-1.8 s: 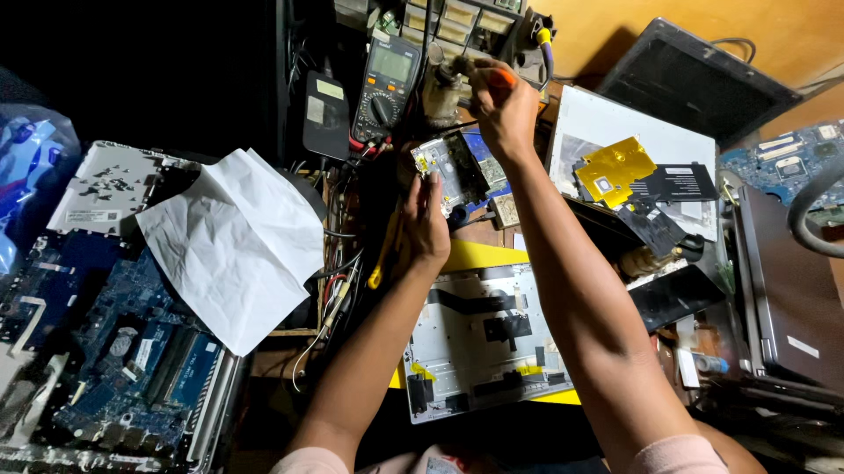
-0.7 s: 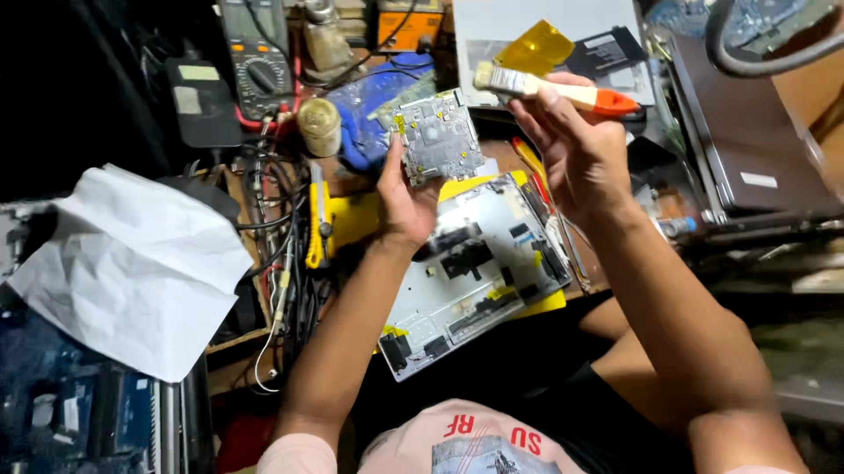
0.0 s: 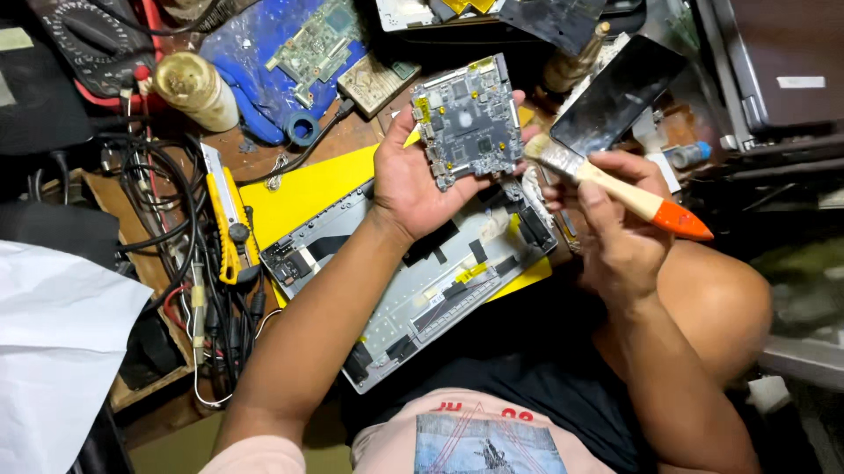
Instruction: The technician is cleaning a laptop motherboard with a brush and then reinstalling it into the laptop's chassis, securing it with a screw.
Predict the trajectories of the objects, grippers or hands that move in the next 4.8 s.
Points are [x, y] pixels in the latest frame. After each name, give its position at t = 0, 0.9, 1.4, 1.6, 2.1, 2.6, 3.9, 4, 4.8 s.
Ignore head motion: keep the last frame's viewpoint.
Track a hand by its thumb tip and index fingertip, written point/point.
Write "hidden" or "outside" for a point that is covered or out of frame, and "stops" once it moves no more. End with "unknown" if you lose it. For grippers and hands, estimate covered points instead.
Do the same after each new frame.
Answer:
small dark laptop motherboard: [467, 121] [452, 132] [451, 133] [451, 134] [452, 135] [453, 138] stops
wooden paintbrush with orange-tipped handle: [617, 188] [557, 229] [534, 234] [529, 239] [555, 222] [520, 244] [541, 221] [521, 236] [567, 215]
left hand: [419, 104]/[498, 88] [392, 97]/[497, 102] [370, 103]/[495, 107] [370, 103]/[500, 113] [374, 104]/[499, 108] [376, 107]/[498, 109] [387, 109]/[506, 115] [386, 109]/[504, 113] [384, 105]/[514, 127]
right hand: [588, 186]/[600, 162] [534, 216]/[554, 199] [515, 222]/[526, 212] [507, 228]/[517, 216] [533, 207]/[546, 194] [498, 233]/[509, 221] [519, 208]/[532, 197] [503, 227]/[514, 216] [547, 197]/[558, 184]

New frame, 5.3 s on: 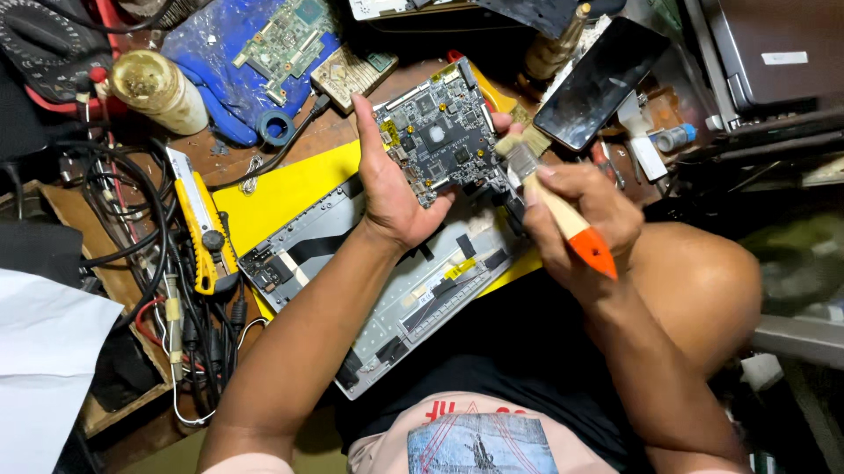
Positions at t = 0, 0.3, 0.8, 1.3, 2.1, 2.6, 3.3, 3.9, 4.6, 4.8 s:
small dark laptop motherboard: [439, 134] [439, 133] [436, 130] [438, 120] [524, 142] [526, 153] [506, 169] [501, 178] stops
wooden paintbrush with orange-tipped handle: [559, 208] [562, 205] [552, 210] [527, 229] [605, 283] [603, 286] [585, 331] [592, 317] [605, 315] [618, 294]
left hand: [357, 97]/[494, 113] [357, 95]/[495, 108] [354, 97]/[498, 112] [342, 87]/[496, 93] [416, 120]/[589, 104] [417, 134]/[591, 115] [392, 149]/[579, 132] [387, 170]/[581, 142] [388, 168]/[572, 143] [389, 169]/[560, 137]
right hand: [534, 194]/[548, 178] [542, 185]/[552, 171] [531, 198]/[544, 181] [500, 219]/[510, 205] [576, 271]/[587, 264] [571, 274]/[582, 267] [546, 325]/[561, 313] [565, 325]/[571, 297] [574, 303]/[591, 301] [580, 279]/[593, 264]

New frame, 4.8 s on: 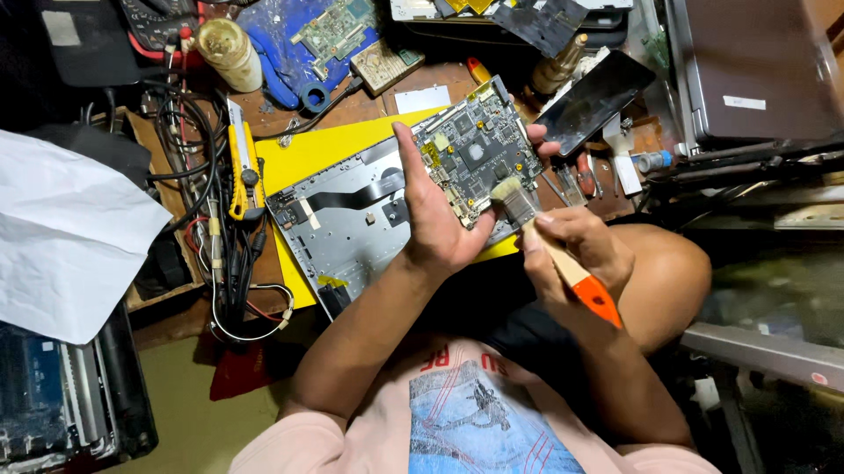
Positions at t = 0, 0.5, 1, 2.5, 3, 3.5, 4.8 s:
small dark laptop motherboard: [477, 150] [474, 158] [472, 160] [456, 162] [476, 173] [497, 204] [491, 200]
wooden paintbrush with orange-tipped handle: [558, 253] [534, 276] [516, 290] [545, 254] [550, 237] [593, 207] [520, 250]
left hand: [399, 128]/[524, 120] [389, 137]/[528, 134] [393, 135]/[531, 139] [377, 139]/[506, 131] [403, 180]/[477, 134] [415, 156]/[514, 169] [440, 193]/[478, 190]
right hand: [531, 239]/[543, 228] [507, 264]/[521, 266] [488, 279]/[503, 272] [518, 246]/[530, 234] [501, 233]/[547, 196] [565, 201]/[587, 184] [495, 234]/[499, 214]

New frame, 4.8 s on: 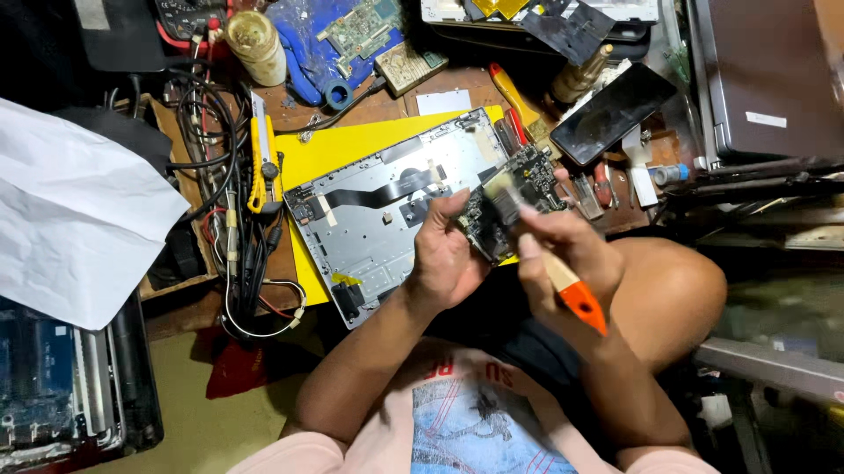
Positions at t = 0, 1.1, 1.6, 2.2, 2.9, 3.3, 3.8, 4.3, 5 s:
small dark laptop motherboard: [514, 204] [516, 204] [516, 206] [518, 206] [525, 207] [522, 204] [527, 207] [528, 219] [518, 218]
wooden paintbrush with orange-tipped handle: [546, 254] [540, 273] [527, 289] [538, 291] [568, 285] [544, 305] [543, 305] [586, 270] [537, 302]
left hand: [462, 195]/[501, 193] [464, 210]/[495, 212] [458, 201]/[486, 229] [457, 205]/[496, 236] [474, 193]/[515, 211] [456, 201]/[491, 219] [463, 220]/[501, 250] [483, 201]/[538, 223] [460, 221]/[492, 230]
right hand: [522, 237]/[526, 217] [504, 262]/[513, 250] [490, 292]/[505, 258] [510, 282]/[512, 264] [540, 273]/[540, 249] [545, 274]/[546, 248] [558, 260]/[555, 236] [563, 256]/[561, 233] [497, 301]/[507, 272]

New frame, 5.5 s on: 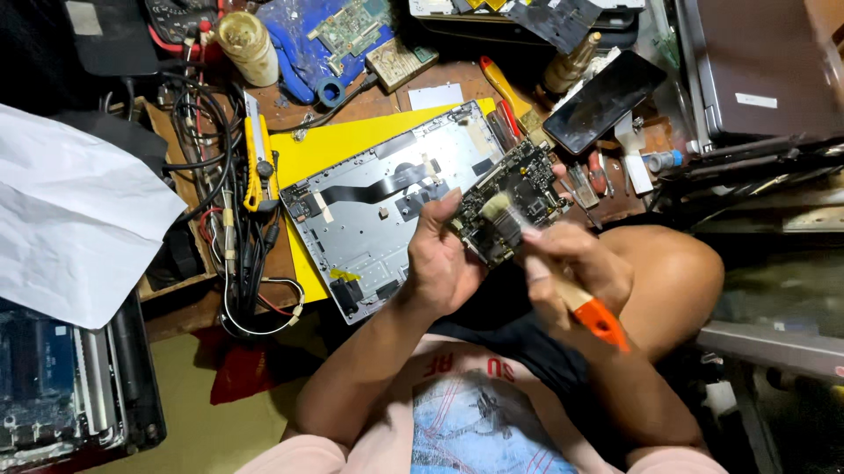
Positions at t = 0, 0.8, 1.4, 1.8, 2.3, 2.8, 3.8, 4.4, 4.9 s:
small dark laptop motherboard: [509, 203] [494, 217] [489, 224] [492, 223] [490, 220] [494, 222] [498, 230] [488, 233] [487, 264]
wooden paintbrush with orange-tipped handle: [557, 273] [585, 274] [572, 296] [551, 314] [576, 296] [583, 292] [566, 304] [612, 274] [567, 295]
left hand: [453, 198]/[495, 193] [450, 198]/[521, 172] [439, 209]/[490, 192] [441, 197]/[502, 195] [436, 209]/[486, 193] [446, 204]/[498, 194] [453, 228]/[493, 213] [445, 246]/[481, 197] [460, 268]/[504, 199]
right hand: [488, 309]/[490, 274] [572, 260]/[577, 239] [548, 281]/[549, 263] [517, 296]/[522, 288] [553, 279]/[555, 266] [560, 272]/[560, 256] [541, 284]/[547, 266] [596, 256]/[599, 239] [553, 283]/[553, 262]

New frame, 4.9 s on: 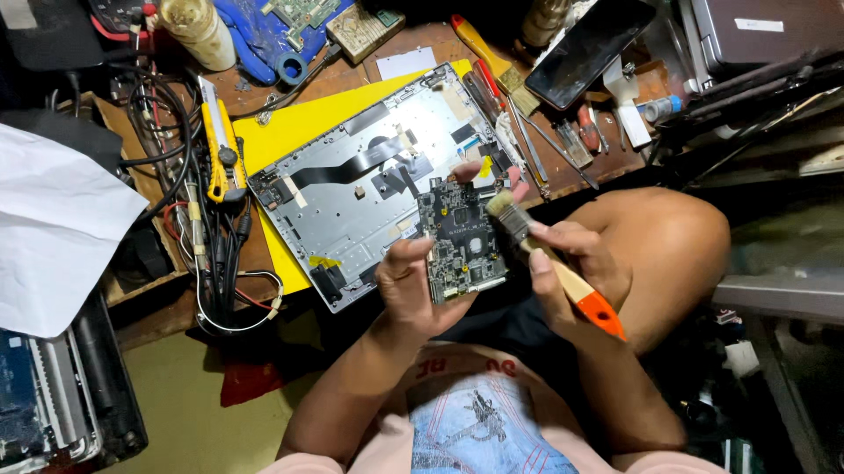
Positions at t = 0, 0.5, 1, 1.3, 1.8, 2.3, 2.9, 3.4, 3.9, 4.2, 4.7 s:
wooden paintbrush with orange-tipped handle: [557, 267] [542, 284] [535, 293] [536, 292] [520, 304] [535, 288] [518, 289] [519, 283] [524, 271] [517, 280] [608, 204]
left hand: [430, 246]/[477, 168] [407, 223]/[493, 162] [410, 227]/[496, 163] [411, 224]/[494, 165] [409, 217]/[491, 158] [408, 216]/[494, 158] [401, 211]/[483, 148] [397, 210]/[481, 149] [393, 209]/[474, 149] [393, 212]/[479, 149] [395, 189]/[481, 151]
right hand: [540, 256]/[538, 233] [522, 278]/[513, 248] [518, 280]/[513, 256] [517, 286]/[511, 261] [499, 313]/[487, 273] [515, 285]/[515, 256] [497, 289]/[491, 259] [501, 267]/[491, 253] [507, 255]/[500, 248] [496, 268]/[490, 244] [600, 186]/[604, 167]

